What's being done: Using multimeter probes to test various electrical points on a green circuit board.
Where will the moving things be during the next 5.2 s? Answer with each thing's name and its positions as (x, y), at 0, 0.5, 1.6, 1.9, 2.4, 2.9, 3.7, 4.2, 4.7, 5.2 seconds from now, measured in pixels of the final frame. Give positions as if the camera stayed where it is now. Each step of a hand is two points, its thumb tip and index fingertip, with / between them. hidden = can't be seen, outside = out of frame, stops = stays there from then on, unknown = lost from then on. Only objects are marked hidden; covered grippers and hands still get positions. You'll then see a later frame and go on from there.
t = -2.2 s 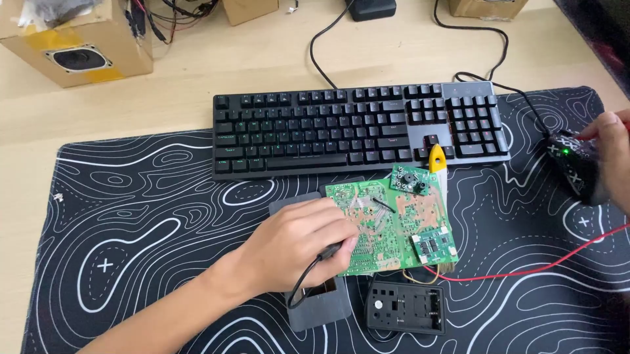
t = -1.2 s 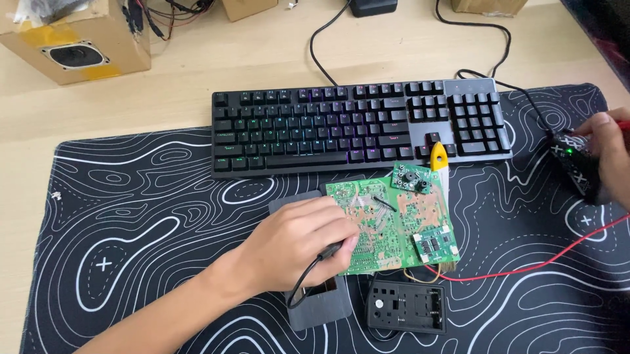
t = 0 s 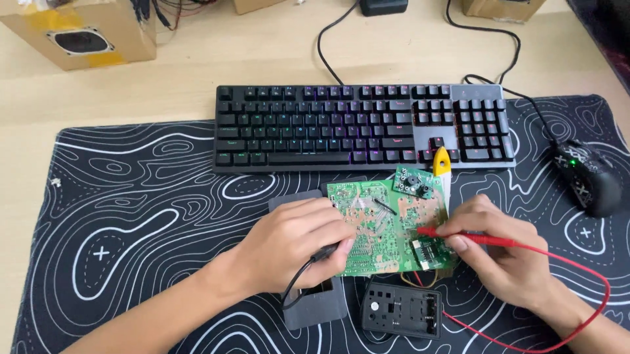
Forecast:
red multimeter probe: (467, 238) (467, 238) (450, 242) (451, 241) (450, 243) (451, 246) (457, 241) (468, 229) (511, 204) (491, 194)
left hand: (351, 238)/(346, 244) (349, 236)/(346, 240) (349, 231)/(351, 229) (349, 232)/(352, 230) (348, 231)/(349, 231) stops
right hand: (453, 240)/(441, 231) (454, 238)/(441, 233) (447, 247)/(427, 233) (448, 246)/(428, 231) (446, 248)/(427, 234) (448, 251)/(427, 238) (456, 244)/(434, 234) (466, 231)/(446, 222) (509, 201)/(492, 197) (486, 191)/(472, 187)

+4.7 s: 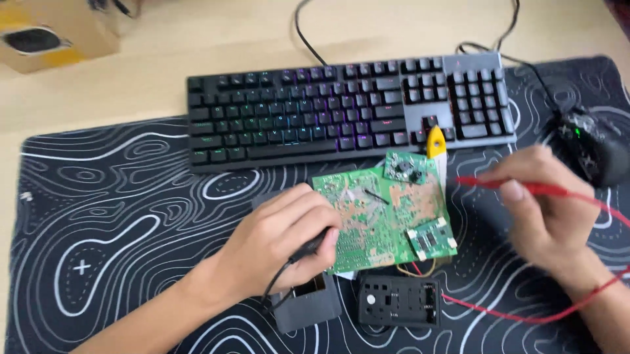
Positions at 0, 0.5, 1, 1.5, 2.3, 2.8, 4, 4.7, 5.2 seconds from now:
red multimeter probe: (512, 186) (490, 176) (487, 208) (475, 221) (459, 222) (449, 222) (440, 224) (461, 206) (460, 210)
right hand: (509, 183)/(491, 179) (485, 172)/(469, 168) (483, 209)/(462, 200) (471, 221)/(448, 216) (453, 226)/(429, 220) (446, 224)/(421, 224) (438, 227)/(412, 225) (458, 206)/(431, 207) (455, 211)/(428, 213)

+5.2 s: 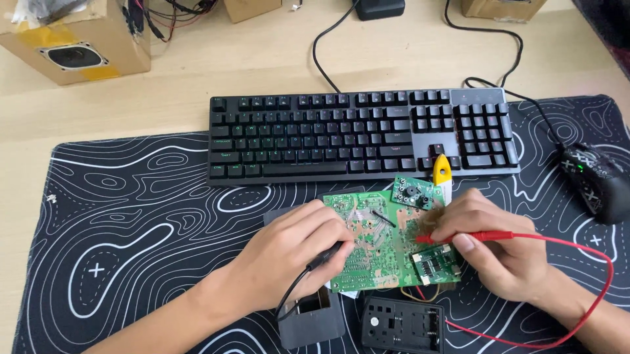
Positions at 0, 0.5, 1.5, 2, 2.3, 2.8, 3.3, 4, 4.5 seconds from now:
red multimeter probe: (465, 237) (552, 179) (595, 134) (475, 233) (474, 230) (473, 225) (478, 200) (441, 200) (480, 213)
small green circuit module with round buzzer: (413, 194) (413, 194) (413, 194) (413, 194) (413, 194) (413, 194) (413, 194) (412, 208) (412, 204)
right hand: (460, 237)/(434, 237) (522, 165)/(498, 181) (573, 119)/(570, 135) (454, 237)/(436, 239) (456, 233)/(438, 226) (452, 226)/(438, 216) (464, 201)/(448, 185) (429, 218)/(414, 191) (468, 213)/(443, 205)

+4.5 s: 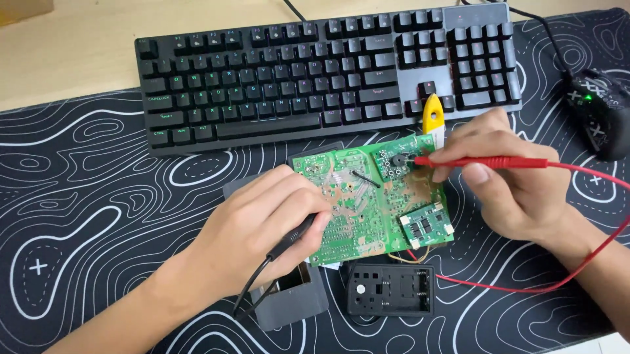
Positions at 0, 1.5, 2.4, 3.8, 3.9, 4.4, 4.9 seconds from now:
red multimeter probe: (480, 162) (488, 162) (500, 158) (433, 201) (428, 207) (428, 210) (439, 208)
black multimeter probe: (293, 235) (294, 233) (294, 234) (282, 217) (280, 209) (265, 186) (267, 195)
left hand: (326, 214)/(324, 214) (325, 213)/(320, 216) (327, 213)/(322, 213) (311, 196)/(306, 208) (309, 193)/(310, 202) (296, 173)/(293, 188) (295, 177)/(291, 192)
right hand: (466, 164)/(436, 156) (474, 163)/(449, 152) (485, 158)/(460, 152) (424, 208)/(414, 192) (420, 213)/(408, 197) (416, 215)/(405, 211) (429, 213)/(421, 196)

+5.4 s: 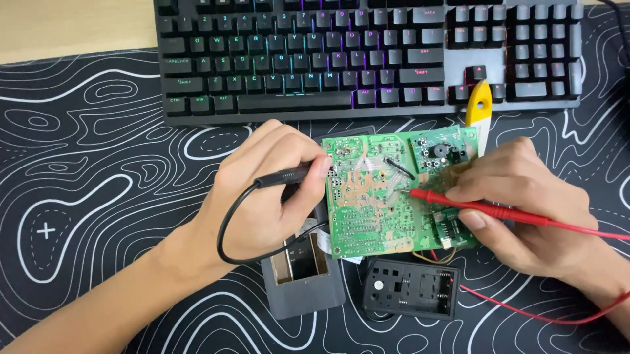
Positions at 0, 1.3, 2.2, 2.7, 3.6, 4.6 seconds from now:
red multimeter probe: (476, 207) (548, 170) (548, 169) (545, 175) (534, 192) (544, 176)
black multimeter probe: (285, 176) (292, 178) (287, 184) (286, 185) (304, 225) (311, 214)
left hand: (323, 159)/(318, 173) (326, 164)/(314, 180) (321, 163)/(313, 180) (321, 162)/(313, 180) (348, 198)/(329, 209) (351, 201)/(340, 207)
right hand: (466, 211)/(458, 192) (533, 171)/(512, 164) (534, 166)/(518, 155) (530, 171)/(509, 166) (530, 191)/(510, 187) (542, 171)/(522, 163)

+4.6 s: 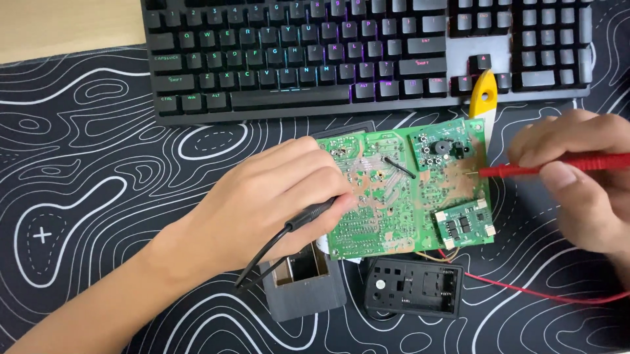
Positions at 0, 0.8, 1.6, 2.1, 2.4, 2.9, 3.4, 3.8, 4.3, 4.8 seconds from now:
red multimeter probe: (556, 166) (572, 140) (569, 150) (560, 153) (575, 155) (535, 183) (534, 183) (525, 192) (515, 203) (510, 213)
right hand: (554, 162)/(532, 153) (555, 135)/(544, 123) (547, 147)/(540, 131) (544, 149)/(535, 133) (557, 152)/(545, 135) (517, 183)/(501, 172) (518, 182)/(505, 174) (511, 193)/(494, 182) (502, 205)/(486, 193) (495, 217)/(479, 207)

